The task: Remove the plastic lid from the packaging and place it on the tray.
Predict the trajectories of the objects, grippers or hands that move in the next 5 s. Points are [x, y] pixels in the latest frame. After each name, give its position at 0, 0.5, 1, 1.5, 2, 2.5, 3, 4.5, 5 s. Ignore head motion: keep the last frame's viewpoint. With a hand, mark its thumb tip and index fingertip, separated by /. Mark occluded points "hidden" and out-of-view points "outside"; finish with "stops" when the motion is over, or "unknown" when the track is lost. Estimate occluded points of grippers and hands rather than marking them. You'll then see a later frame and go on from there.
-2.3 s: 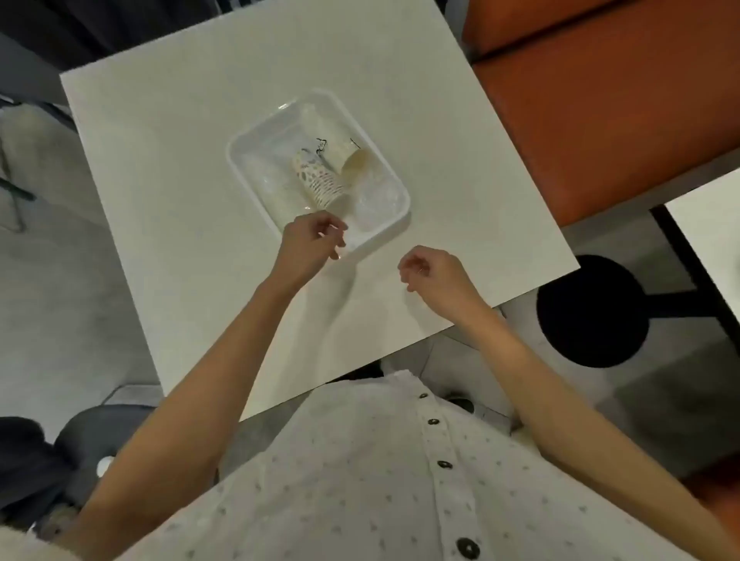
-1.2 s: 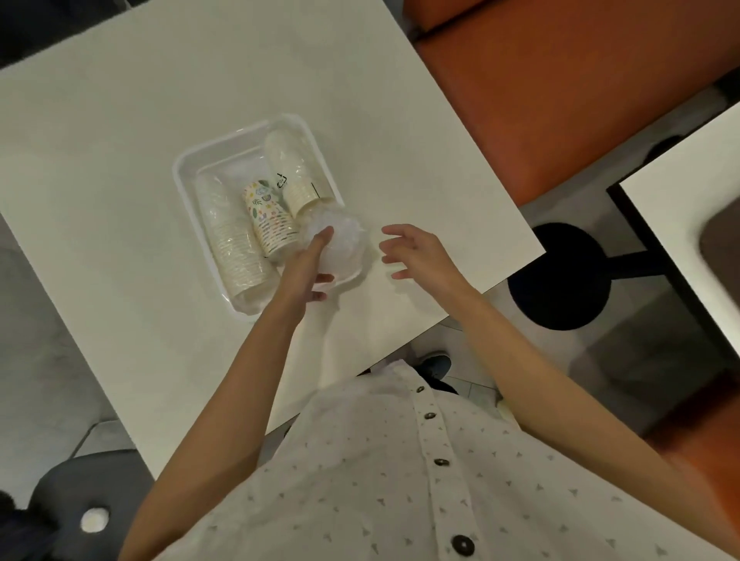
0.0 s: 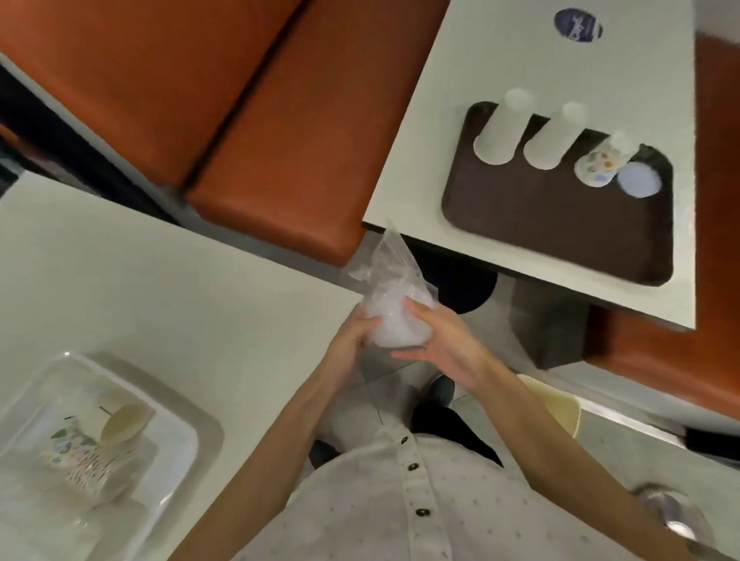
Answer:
stack of white plastic lids: [397, 315] [611, 224] [652, 217] [633, 225] [650, 220] [653, 229] [665, 230] [649, 245] [649, 240]
clear plastic bag with orange tape: [394, 289] [621, 205] [668, 206] [679, 207] [679, 233] [686, 240] [699, 243] [670, 245] [655, 236]
left hand: [387, 322]/[389, 305] [606, 235]/[586, 205] [626, 225]/[637, 203] [617, 223]/[613, 208] [627, 212]/[627, 205] [609, 230]/[612, 213] [621, 215]/[633, 221] [616, 208]/[625, 206] [608, 202]/[616, 215]
right hand: [402, 301]/[392, 297] [607, 218]/[589, 220] [661, 223]/[651, 225] [706, 215]/[689, 209] [653, 244]/[652, 230] [659, 251]/[676, 258] [667, 248]/[680, 229] [636, 265]/[647, 228] [633, 267]/[641, 223]

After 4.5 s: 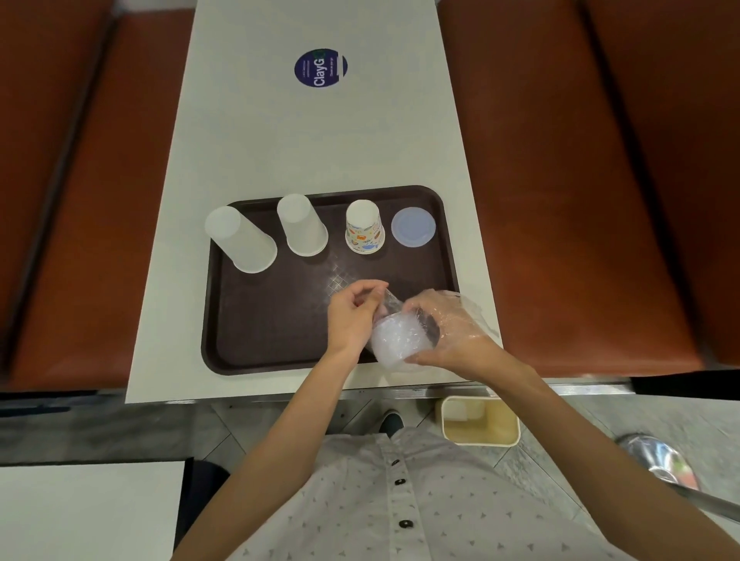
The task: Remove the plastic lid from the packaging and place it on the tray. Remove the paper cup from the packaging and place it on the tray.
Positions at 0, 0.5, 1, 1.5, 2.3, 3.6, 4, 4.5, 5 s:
stack of white plastic lids: [400, 340] [400, 335] [407, 317] [415, 309] [412, 315] stops
clear plastic bag with orange tape: [425, 327] [414, 320] [388, 308] [333, 325] [405, 232] [392, 124] [398, 150] stops
left hand: [377, 290]/[386, 284] [370, 284]/[385, 292] [338, 265]/[355, 282] [278, 289]/[283, 286] [373, 195]/[379, 187] [361, 224]/[371, 216] [365, 242]/[374, 234] [230, 390]/[243, 384] outside
right hand: [405, 358]/[404, 310] [404, 360]/[396, 308] [402, 338]/[407, 295] [412, 308]/[420, 283] [426, 231]/[408, 197] [425, 135]/[404, 115] [405, 183]/[392, 181] [261, 373]/[254, 378] outside

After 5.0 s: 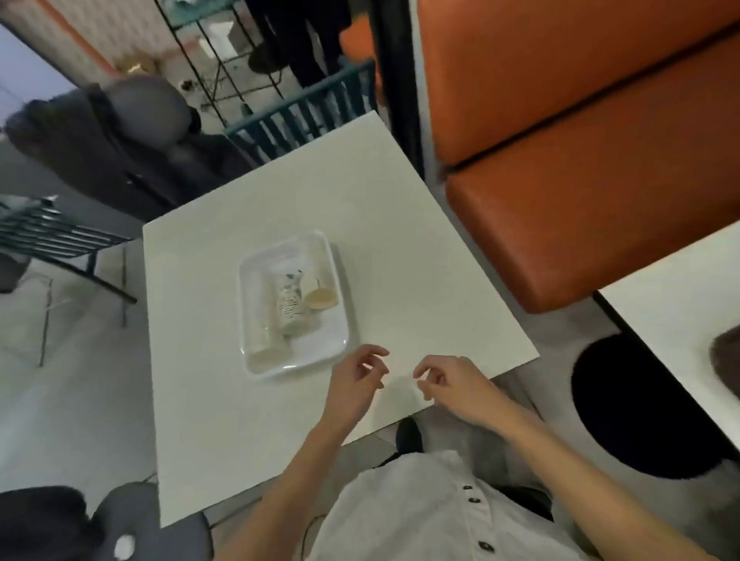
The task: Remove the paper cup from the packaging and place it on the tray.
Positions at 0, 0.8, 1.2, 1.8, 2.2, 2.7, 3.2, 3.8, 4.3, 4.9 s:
stack of colorful patterned paper cups: [293, 304] [293, 304] [292, 296] [351, 278] [544, 311] outside outside outside outside outside
clear plastic sleeve for patterned cups: [293, 304] [293, 304] [292, 296] [352, 277] [544, 308] outside outside outside outside outside
tall stack of white paper cups: [261, 322] [256, 316] [257, 310] [266, 272] [464, 284] outside outside outside outside outside
long clear plastic sleeve for white cups: [261, 322] [256, 316] [258, 310] [266, 269] [470, 278] outside outside outside outside outside
left hand: [381, 370]/[391, 360] [278, 326]/[249, 323] [296, 354]/[254, 313] [260, 305]/[251, 282] [415, 312]/[427, 281] [724, 405]/[707, 361] outside outside outside outside
right hand: [421, 384]/[415, 384] [293, 314]/[313, 309] [279, 306]/[307, 312] [353, 291]/[353, 302] [538, 337]/[521, 336] outside outside outside outside outside

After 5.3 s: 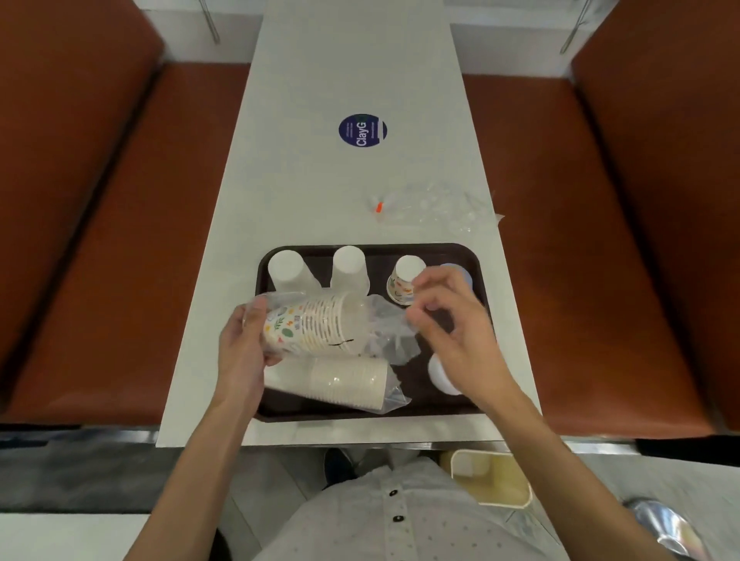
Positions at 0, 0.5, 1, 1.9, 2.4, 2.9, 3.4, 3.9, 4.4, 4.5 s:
stack of colorful patterned paper cups: [312, 325] [316, 319] [316, 351] [320, 362] [353, 356] [401, 358] [484, 321] [490, 309] [397, 338] [397, 340]
clear plastic sleeve for patterned cups: [338, 326] [358, 321] [351, 350] [361, 359] [378, 361] [394, 363] [351, 325] [334, 330] [349, 329] [353, 328]
left hand: [259, 299]/[272, 303] [256, 301]/[261, 302] [257, 327]/[252, 330] [295, 406]/[306, 332] [290, 372]/[299, 344] [320, 363]/[327, 367] [270, 337]/[288, 320] [277, 344]/[273, 349] [358, 355]/[368, 344] [368, 352]/[373, 344]
right hand: [408, 311]/[407, 317] [460, 307]/[443, 305] [462, 315]/[457, 329] [431, 347]/[429, 324] [433, 331]/[421, 360] [412, 356]/[407, 365] [507, 330]/[483, 324] [517, 308]/[489, 301] [396, 314]/[393, 314] [398, 316]/[396, 324]

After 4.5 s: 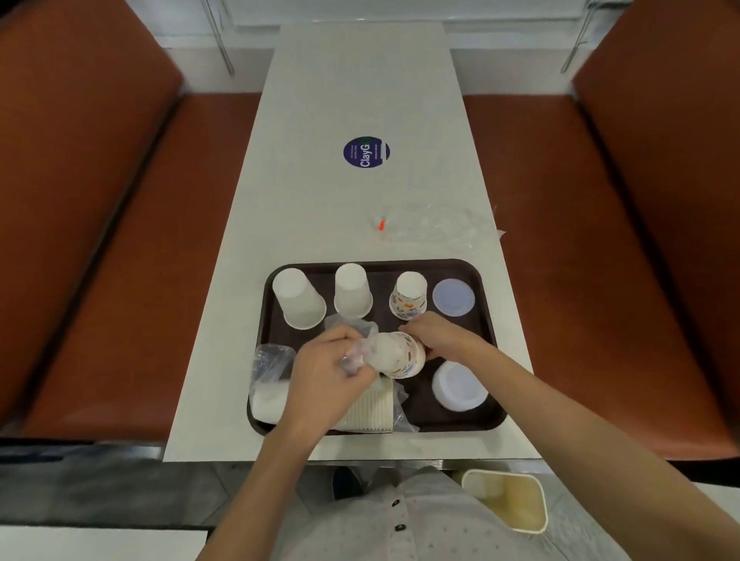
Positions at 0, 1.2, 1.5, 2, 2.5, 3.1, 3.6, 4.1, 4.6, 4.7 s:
clear plastic sleeve for patterned cups: [351, 344] [371, 313] [393, 279] [399, 234] stops
tall stack of white paper cups: [334, 405] [334, 405] [334, 405] [334, 405] [328, 396] [309, 370] [301, 397] [306, 390] [400, 326] [415, 320]
long clear plastic sleeve for white cups: [336, 405] [336, 405] [336, 405] [336, 405] [328, 397] [312, 372] [300, 400] [306, 395] [377, 347] [390, 337]
left hand: [366, 367]/[371, 359] [335, 307]/[332, 298] [297, 295]/[314, 279] [321, 404]/[330, 364] [319, 432]/[336, 381] [300, 432]/[312, 366] [313, 420]/[323, 378] [328, 376]/[346, 361] [306, 391]/[314, 360] [293, 372]/[291, 338]
right hand: [400, 332]/[398, 340] [404, 282]/[399, 278] [442, 241]/[437, 238] [426, 191]/[433, 170] [418, 253]/[410, 253] [370, 377]/[355, 372] [384, 338]/[381, 357] [377, 334]/[365, 308] [469, 293]/[461, 275] [484, 298]/[479, 277]

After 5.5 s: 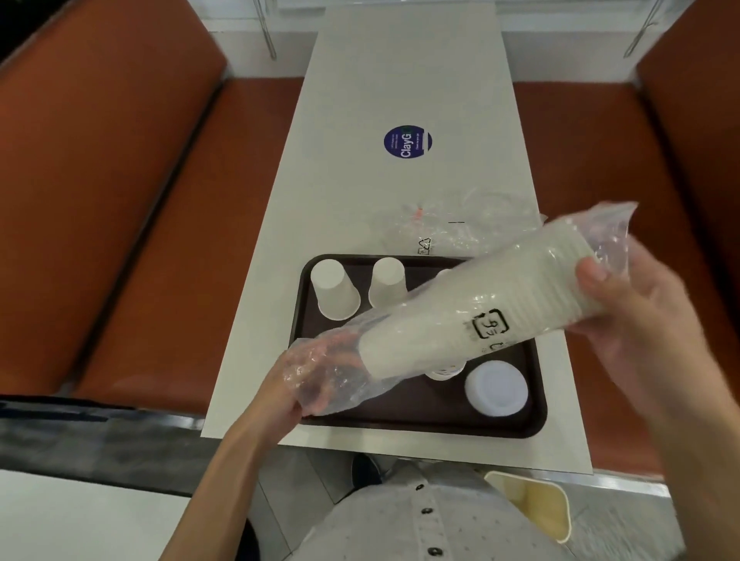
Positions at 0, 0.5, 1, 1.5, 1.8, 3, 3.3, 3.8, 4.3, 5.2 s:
tall stack of white paper cups: [431, 324] [390, 319] [413, 323] [401, 340] [357, 309] [331, 366] [345, 358] [378, 356] [388, 358] [290, 510]
long clear plastic sleeve for white cups: [450, 304] [453, 269] [462, 282] [557, 236] [513, 246] [575, 264] [569, 256] [483, 206] [460, 215] hidden

